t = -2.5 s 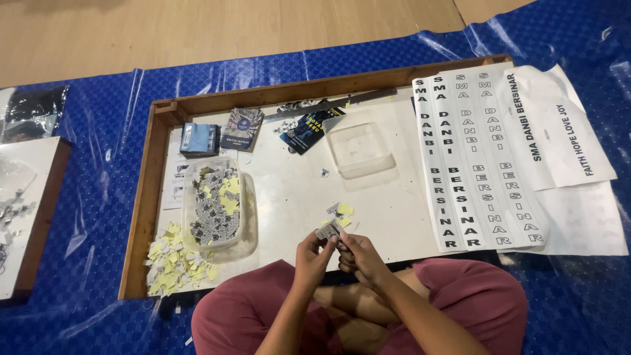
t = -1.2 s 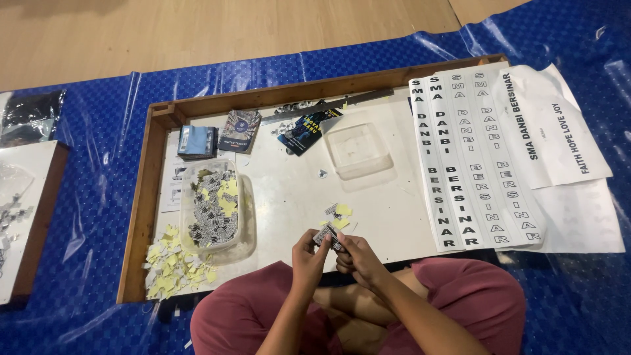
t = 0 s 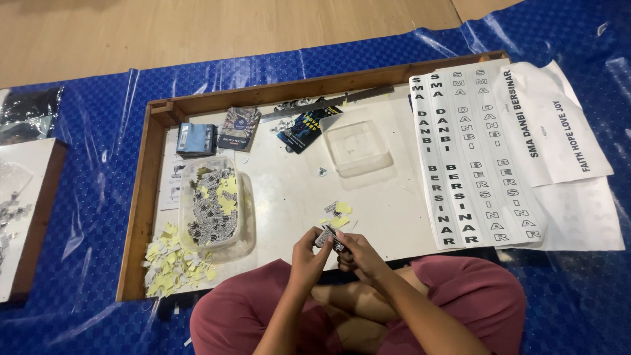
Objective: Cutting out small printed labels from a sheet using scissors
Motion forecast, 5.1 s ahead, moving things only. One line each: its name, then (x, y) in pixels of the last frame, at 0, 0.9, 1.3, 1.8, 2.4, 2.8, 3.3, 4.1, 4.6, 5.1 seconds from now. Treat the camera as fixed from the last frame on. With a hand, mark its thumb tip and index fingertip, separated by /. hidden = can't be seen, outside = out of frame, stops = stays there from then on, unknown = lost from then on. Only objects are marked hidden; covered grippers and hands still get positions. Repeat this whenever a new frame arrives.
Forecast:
small black scissors: (334, 235) (336, 235) (337, 236) (336, 237) (334, 234) (334, 234) (334, 232) (345, 225) stops
small printed label: (326, 239) (331, 240) (333, 241) (333, 243) (333, 242) (335, 243) (335, 244) (325, 238) (322, 235) (316, 232)
left hand: (333, 238)/(331, 241) (333, 240)/(326, 242) (330, 236)/(327, 243) (329, 237)/(325, 243) (330, 235)/(329, 242) (331, 236)/(330, 243) (333, 236)/(330, 244) (323, 229)/(328, 236) (310, 225)/(323, 237) (323, 232)/(323, 238)
right hand: (337, 231)/(339, 248) (337, 231)/(338, 249) (337, 232)/(338, 251) (340, 232)/(341, 249) (339, 231)/(342, 249) (338, 232)/(340, 248) (337, 230)/(338, 247) (335, 234)/(336, 235) (332, 237)/(335, 238) (349, 225)/(338, 238)

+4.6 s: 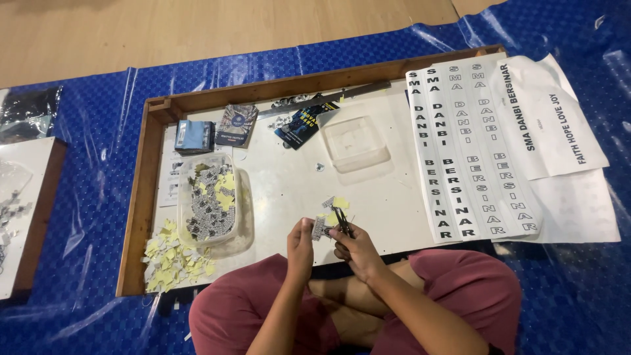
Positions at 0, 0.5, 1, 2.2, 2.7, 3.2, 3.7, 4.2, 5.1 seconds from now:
small black scissors: (343, 222) (343, 220) (336, 231) (331, 231) stops
small printed label: (318, 229) (312, 226) (325, 234) (329, 239) (331, 237) (331, 239) (328, 242) (326, 237) (315, 232)
left hand: (306, 219)/(319, 231) (320, 226)/(320, 232) (332, 235)/(330, 238) (326, 232)/(326, 245) (327, 231)/(327, 245) (326, 233)/(326, 245) (326, 235)/(324, 247) (320, 224)/(325, 229) (324, 229)/(324, 229)
right hand: (329, 231)/(332, 232) (346, 219)/(335, 232) (340, 224)/(338, 242) (336, 229)/(330, 244) (338, 228)/(334, 242) (338, 227)/(332, 244) (335, 227)/(337, 245) (337, 223)/(338, 242) (333, 227)/(336, 244)

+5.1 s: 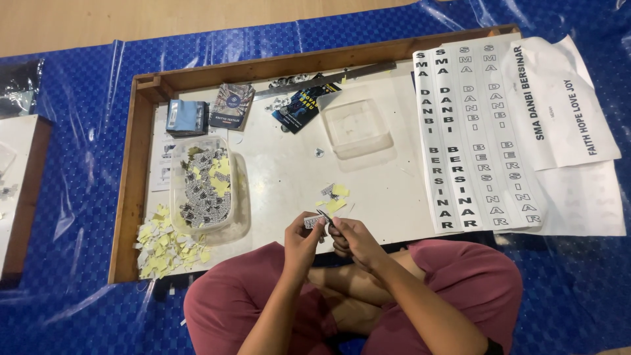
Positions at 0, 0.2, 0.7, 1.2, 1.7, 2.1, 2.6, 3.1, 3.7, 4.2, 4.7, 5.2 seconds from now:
small black scissors: (327, 219) (329, 218) (331, 217) (329, 217) (342, 206) (348, 212) (331, 221) stops
right hand: (333, 217)/(336, 234) (334, 218)/(334, 234) (338, 216)/(335, 234) (336, 214)/(336, 234) (339, 208)/(335, 220) (337, 216)/(336, 221) (336, 214)/(333, 236) stops

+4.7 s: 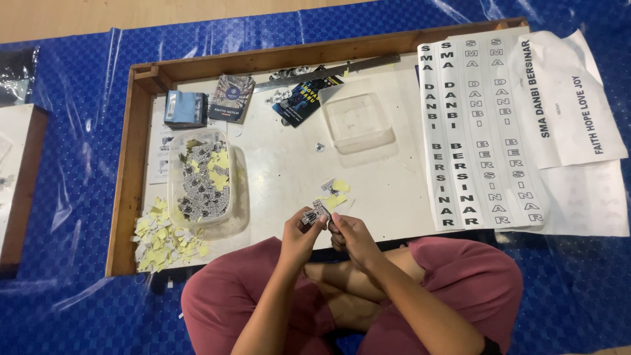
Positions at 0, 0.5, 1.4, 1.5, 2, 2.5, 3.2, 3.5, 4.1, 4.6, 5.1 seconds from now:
left hand: (323, 218)/(321, 222) (321, 218)/(321, 221) (329, 220)/(326, 224) (329, 220)/(325, 224) (329, 222)/(326, 225) (334, 224)/(328, 225) (326, 219)/(322, 221) stops

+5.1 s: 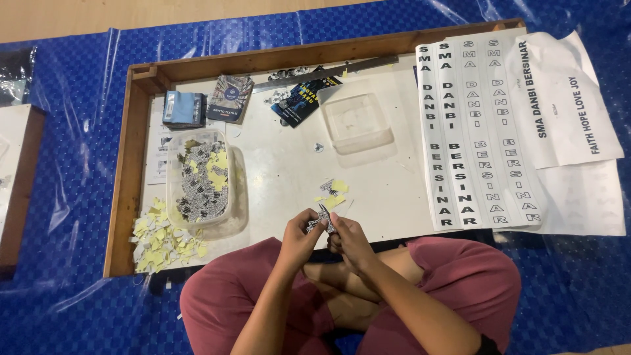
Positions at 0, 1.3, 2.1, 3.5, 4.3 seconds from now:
small black scissors: (327, 217) (336, 211) (344, 208) (359, 201) (380, 212)
small printed label: (318, 222) (321, 221) (320, 216) (335, 208) hidden
left hand: (325, 223)/(322, 223) (327, 221)/(323, 223) (312, 209)/(313, 215) (329, 206)/(325, 207) (239, 180)/(238, 183)
right hand: (332, 212)/(330, 231) (341, 207)/(336, 228) (335, 212)/(333, 214) (347, 205)/(347, 207) (372, 214)/(372, 225)

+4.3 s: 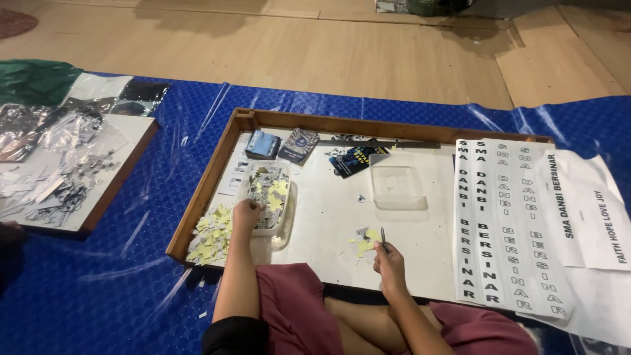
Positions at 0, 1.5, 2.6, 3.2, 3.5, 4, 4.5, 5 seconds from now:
small black scissors: (384, 241) (391, 218) (366, 224) (389, 220) (386, 219) (358, 220) (361, 224) (361, 226)
small printed label piece: hidden hidden (335, 211) (373, 208) (370, 208) hidden hidden hidden
left hand: (259, 208)/(258, 211) (348, 231)/(347, 223) (332, 222)/(329, 218) (330, 248)/(333, 246) (332, 242)/(336, 233) (338, 229)/(328, 218) (340, 235)/(337, 234) (345, 239)/(340, 240)
right hand: (376, 242)/(376, 252) (387, 218)/(382, 223) (353, 225)/(356, 226) (379, 219)/(380, 220) (376, 220)/(376, 221) (348, 225)/(351, 226) (348, 231)/(353, 233) (349, 234)/(352, 233)

